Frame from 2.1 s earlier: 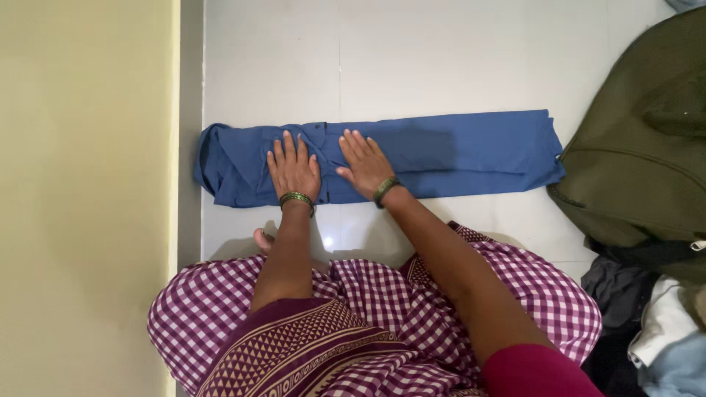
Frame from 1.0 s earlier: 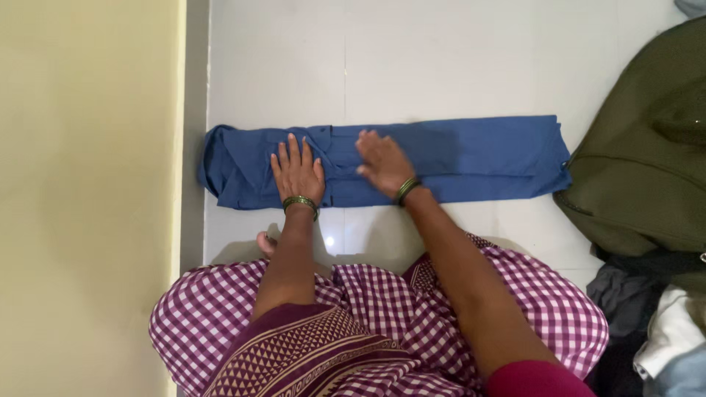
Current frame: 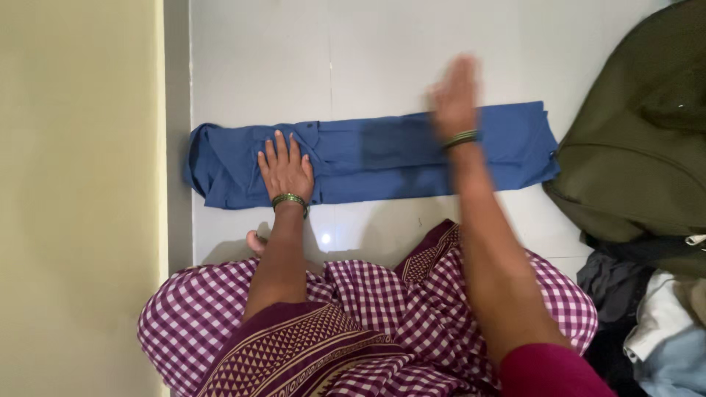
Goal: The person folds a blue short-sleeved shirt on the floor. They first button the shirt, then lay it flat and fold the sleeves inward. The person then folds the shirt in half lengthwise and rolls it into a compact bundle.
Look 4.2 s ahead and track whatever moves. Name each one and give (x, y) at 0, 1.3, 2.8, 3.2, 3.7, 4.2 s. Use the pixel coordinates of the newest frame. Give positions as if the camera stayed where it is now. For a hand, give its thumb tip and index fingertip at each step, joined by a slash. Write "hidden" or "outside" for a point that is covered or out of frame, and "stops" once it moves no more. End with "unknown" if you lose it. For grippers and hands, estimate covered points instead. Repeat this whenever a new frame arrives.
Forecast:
left hand: (305, 156)/(290, 135) (303, 157)/(288, 135) (328, 163)/(315, 136) (296, 149)/(277, 125) (287, 141)/(260, 116) (295, 150)/(274, 127)
right hand: (435, 94)/(458, 67) (349, 151)/(358, 120) (317, 176)/(318, 144) (320, 176)/(324, 146) (322, 175)/(324, 146) (404, 134)/(423, 112)

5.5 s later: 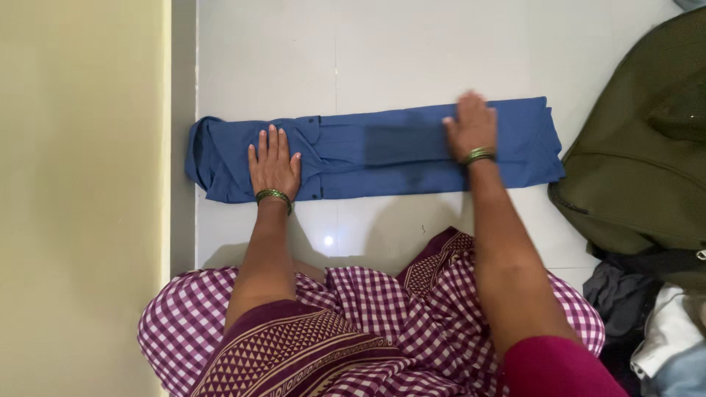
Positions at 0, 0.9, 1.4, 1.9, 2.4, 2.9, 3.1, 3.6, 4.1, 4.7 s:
blue short-sleeved shirt: (375, 152) (381, 174) (384, 180) (327, 203) (332, 172) (335, 179) (337, 181) (336, 180) (329, 176) (324, 180)
left hand: (297, 152)/(279, 129) (304, 160)/(285, 135) (290, 217)/(278, 192) (327, 209)/(316, 194) (372, 171)/(366, 161) (404, 167)/(384, 160) (408, 169)/(397, 163) (393, 177)/(380, 173) (375, 177)/(363, 176) (402, 164)/(392, 145)
right hand: (445, 119)/(462, 94) (516, 155)/(549, 156) (534, 162)/(561, 149) (424, 148)/(434, 134) (508, 171)/(515, 158) (523, 145)/(535, 132) (520, 144)/(533, 131) (519, 144)/(531, 133) (516, 144)/(530, 132) (509, 142)/(523, 129)

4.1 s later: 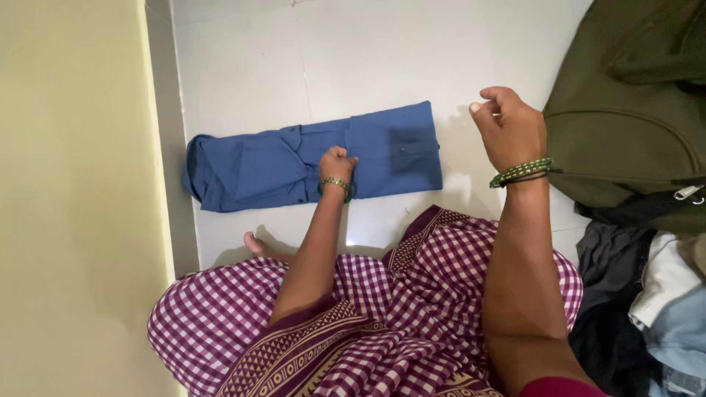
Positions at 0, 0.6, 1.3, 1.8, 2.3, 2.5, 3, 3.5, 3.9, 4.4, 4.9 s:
left hand: (358, 159)/(346, 159) (380, 142)/(369, 124) (423, 180)/(411, 145) (399, 178)/(388, 147) (378, 150)/(362, 126) (381, 157)/(375, 132) (367, 147)/(354, 124) (380, 158)/(368, 131) (346, 156)/(325, 138) (378, 156)/(348, 150) (387, 152)/(370, 144)
right hand: (475, 105)/(486, 92) (468, 104)/(481, 91) (425, 125)/(436, 112) (413, 160)/(408, 150) (397, 139)/(395, 128) (385, 144)/(386, 127) (393, 134)/(405, 113) (397, 133)/(408, 114) (438, 107)/(451, 92) (520, 122)/(517, 114) (518, 112)/(511, 103)

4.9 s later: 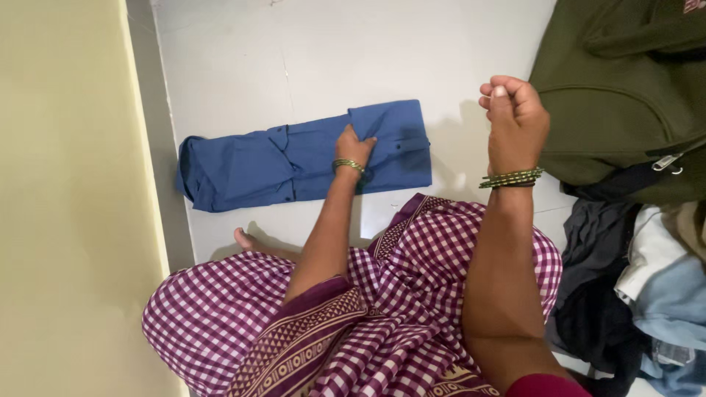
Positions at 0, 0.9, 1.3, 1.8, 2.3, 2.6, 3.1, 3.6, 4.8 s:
blue short-sleeved shirt: (308, 160) (286, 163) (285, 157) stops
left hand: (374, 138)/(357, 130) (336, 144)/(319, 123) (409, 169)/(395, 130) (372, 139)/(355, 110) (354, 142)/(348, 122) (349, 139)/(342, 115) (346, 140)/(326, 114) (352, 136)/(339, 113) (336, 121)/(301, 106)
right hand: (500, 89)/(493, 80) (478, 95)/(473, 89) (472, 97)/(467, 91) (419, 99)/(419, 97) (349, 142)/(351, 122) (356, 128)/(365, 106) (383, 119)/(398, 99) (367, 126)/(377, 103) (388, 116)/(402, 98)

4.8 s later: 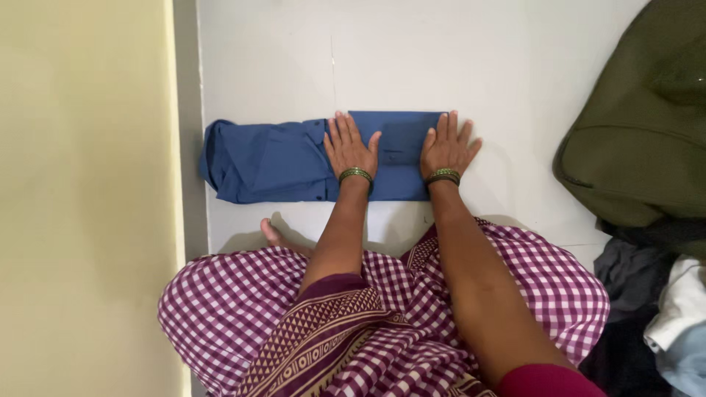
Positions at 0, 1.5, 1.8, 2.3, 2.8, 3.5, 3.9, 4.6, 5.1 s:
blue short-sleeved shirt: (324, 159) (324, 159) (324, 159) (324, 159) (324, 159) (324, 159) (352, 178) (397, 166) (440, 177)
left hand: (379, 131)/(347, 112) (407, 151)/(390, 120) (387, 139)/(363, 114) (409, 151)/(390, 116) (389, 152)/(361, 126) (297, 180)/(274, 179) (259, 178)/(223, 187) (344, 134)/(331, 128) (401, 131)/(395, 120)
right hand: (432, 130)/(446, 114) (390, 147)/(395, 121) (423, 129)/(435, 110) (398, 143)/(405, 116) (425, 135)/(446, 113) (466, 163)/(477, 158) (507, 158)/(511, 151) (536, 143)/(536, 137) (537, 147)/(536, 139)

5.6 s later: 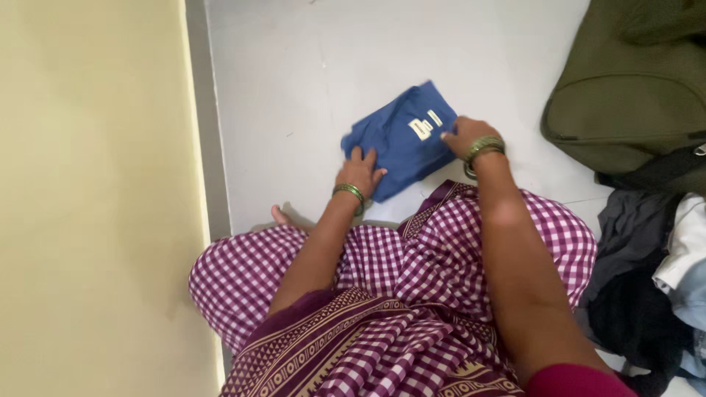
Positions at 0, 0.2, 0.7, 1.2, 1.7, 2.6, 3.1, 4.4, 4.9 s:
blue short-sleeved shirt: (403, 140) (406, 144) (401, 148) (404, 139) (397, 140) (393, 133) (392, 131) (389, 129) (387, 127)
left hand: (384, 174)/(373, 150) (364, 159)/(356, 151) (378, 176)/(360, 176) (371, 154)/(370, 137) (375, 172)/(361, 169) (364, 153)/(355, 155) (365, 137)/(358, 141) (385, 154)/(376, 144) (374, 159)/(374, 141)
right hand: (444, 134)/(458, 125) (432, 135)/(454, 109) (440, 123)/(462, 96) (437, 126)/(460, 103) (418, 148)/(447, 121) (425, 153)/(435, 141) (434, 119)/(448, 114) (429, 128)/(427, 113) (400, 149)/(402, 138)

